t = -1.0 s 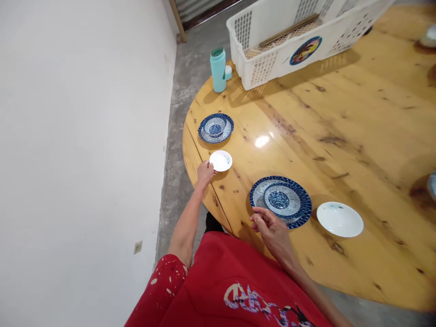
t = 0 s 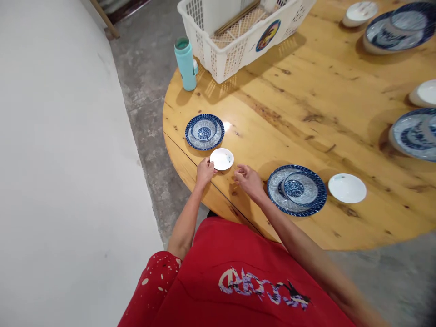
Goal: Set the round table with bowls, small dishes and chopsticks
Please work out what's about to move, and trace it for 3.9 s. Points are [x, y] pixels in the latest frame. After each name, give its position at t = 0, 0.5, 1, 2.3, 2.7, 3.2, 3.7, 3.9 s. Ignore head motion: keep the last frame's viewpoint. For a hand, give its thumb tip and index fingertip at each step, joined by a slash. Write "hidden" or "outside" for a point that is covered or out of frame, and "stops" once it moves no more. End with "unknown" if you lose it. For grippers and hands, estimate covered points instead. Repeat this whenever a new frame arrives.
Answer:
left hand: [212, 163]/[215, 163] [211, 162]/[215, 164] [211, 161]/[214, 164] [206, 157]/[209, 161] [209, 160]/[212, 161] [202, 165]/[204, 167] [266, 194]/[260, 190] [386, 241]/[373, 235]
right hand: [236, 175]/[235, 169] [228, 170]/[228, 165] unknown

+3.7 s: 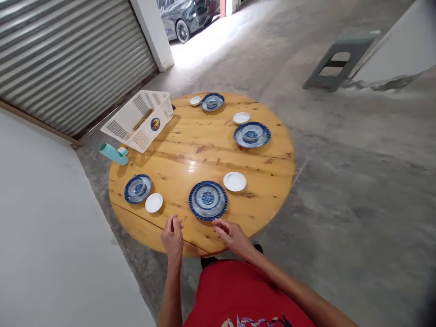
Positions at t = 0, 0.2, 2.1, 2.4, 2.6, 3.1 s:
left hand: [176, 218]/[179, 216] [245, 213]/[247, 212] [303, 73]/[305, 75] [277, 64]/[277, 67] [263, 56]/[263, 59] [228, 67]/[229, 70]
right hand: [217, 230]/[211, 227] [290, 235]/[279, 232] [313, 56]/[307, 67] [287, 63]/[284, 74] unknown

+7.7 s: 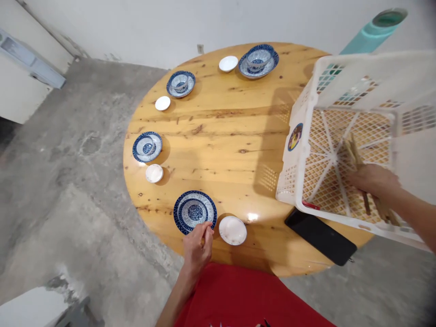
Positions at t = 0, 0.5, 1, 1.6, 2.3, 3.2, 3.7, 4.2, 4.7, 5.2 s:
bundle of wooden chopsticks: hidden [424, 86] [226, 142] [216, 134] stops
pair of wooden chopsticks: hidden hidden hidden hidden hidden [188, 139] [181, 133] [194, 134] [211, 135] [242, 171]
left hand: [207, 229]/[213, 225] [212, 235]/[220, 232] [183, 220]/[189, 216] [170, 209]/[175, 207] [169, 213]/[175, 211] [171, 187]/[174, 180] [178, 150]/[178, 147] unknown

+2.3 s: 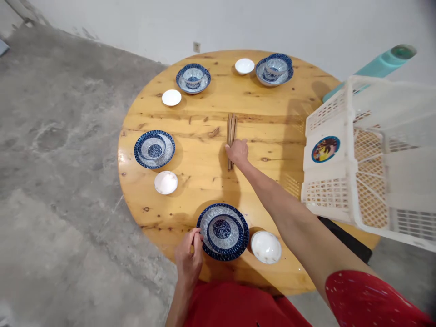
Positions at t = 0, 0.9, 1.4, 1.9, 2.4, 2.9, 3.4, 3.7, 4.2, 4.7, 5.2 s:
pair of wooden chopsticks: hidden [201, 142] [193, 135] [213, 137] [240, 140] [273, 181] [291, 186] [288, 230] [266, 232] [262, 229] [263, 228]
left hand: [197, 236]/[201, 231] [197, 202]/[198, 192] [193, 154]/[191, 150] unknown
right hand: [227, 146]/[233, 146] [236, 150]/[241, 153] [239, 152]/[240, 152] [226, 154]/[224, 155] [230, 160]/[232, 165] [266, 184]/[261, 181] [276, 207]/[284, 211] [282, 245]/[290, 251] [263, 250]/[266, 247] stops

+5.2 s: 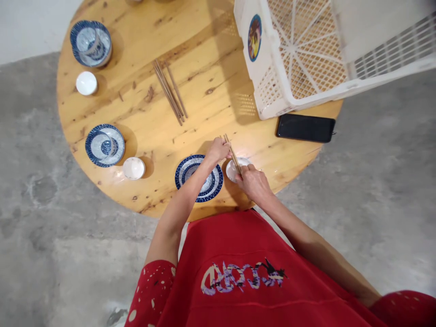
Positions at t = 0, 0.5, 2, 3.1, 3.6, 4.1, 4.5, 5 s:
pair of wooden chopsticks: [235, 160] [235, 160] [238, 175] stops
pair of wooden chopsticks: hidden hidden hidden [165, 91] [176, 126] [191, 179] [182, 218] [129, 239]
right hand: [238, 175]/[242, 171] [239, 175]/[242, 171] [203, 134]/[203, 131] [181, 111]/[183, 115] [183, 158]/[192, 152] [194, 223]/[200, 211] [189, 254]/[192, 238] [115, 261]/[129, 243]

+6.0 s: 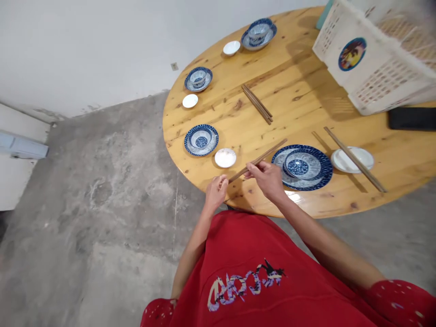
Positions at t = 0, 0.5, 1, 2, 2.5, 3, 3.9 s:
pair of wooden chopsticks: [256, 161] [236, 157] [226, 157] stops
left hand: [226, 182]/[229, 183] [217, 175]/[218, 181] [211, 173]/[212, 178] [201, 172]/[205, 179] [189, 170]/[194, 175] [192, 168]/[196, 175] [194, 174]/[197, 179]
right hand: [245, 165]/[247, 169] [232, 153]/[238, 157] [231, 143]/[239, 147] [259, 132]/[257, 132] [264, 114]/[267, 114] [261, 114]/[263, 113] unknown

